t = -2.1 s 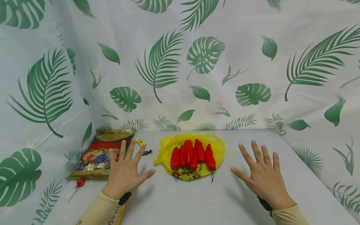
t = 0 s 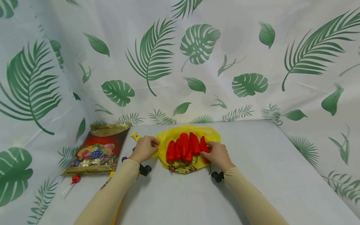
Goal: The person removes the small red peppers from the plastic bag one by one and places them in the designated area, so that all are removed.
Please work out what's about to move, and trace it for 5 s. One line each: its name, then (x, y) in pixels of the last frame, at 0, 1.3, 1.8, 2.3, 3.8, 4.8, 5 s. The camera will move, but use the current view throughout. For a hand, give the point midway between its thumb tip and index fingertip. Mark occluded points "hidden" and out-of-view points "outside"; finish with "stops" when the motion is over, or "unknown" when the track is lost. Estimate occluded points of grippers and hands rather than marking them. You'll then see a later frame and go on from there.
small red pepper: (204, 148) (257, 157) (269, 155) (270, 159) stops
small red pepper: (195, 144) (195, 144) (195, 144) (195, 144) (199, 144) (254, 158) (257, 159)
right hand: (209, 148) (263, 160) (276, 159) (266, 148) (207, 146) (263, 163) (267, 164)

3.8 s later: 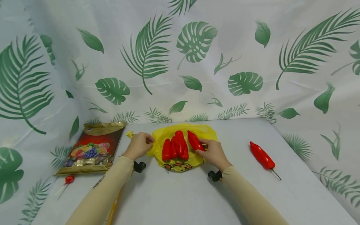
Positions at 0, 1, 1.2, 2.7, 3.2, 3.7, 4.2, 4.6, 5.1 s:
small red pepper: (195, 142) (250, 156) (253, 157) (258, 159) stops
small red pepper: (179, 142) (179, 142) (179, 142) (179, 142) (177, 140) (189, 145) (225, 153) (245, 159) (248, 160)
right hand: (203, 145) (258, 161) (261, 162) (186, 144) (185, 140) (198, 145) (231, 153) (250, 159) (253, 161)

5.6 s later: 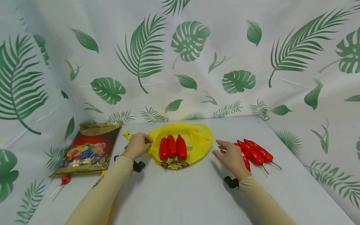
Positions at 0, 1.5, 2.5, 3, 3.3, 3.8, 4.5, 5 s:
small red pepper: (181, 148) (181, 145) (228, 155) stops
right hand: (221, 146) (190, 146) (235, 157) (236, 157) (220, 147) (181, 143) (175, 145) (178, 147)

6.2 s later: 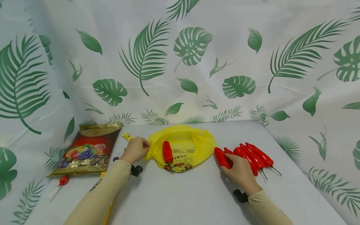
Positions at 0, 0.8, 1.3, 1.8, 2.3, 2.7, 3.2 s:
small red pepper: (222, 158) (233, 160) (237, 164) stops
small red pepper: (168, 152) (168, 152) (168, 152) (168, 152) (164, 149) (170, 152) (199, 155)
right hand: (228, 161) (241, 165) (218, 153) (177, 151) (170, 150) (179, 150) (207, 155)

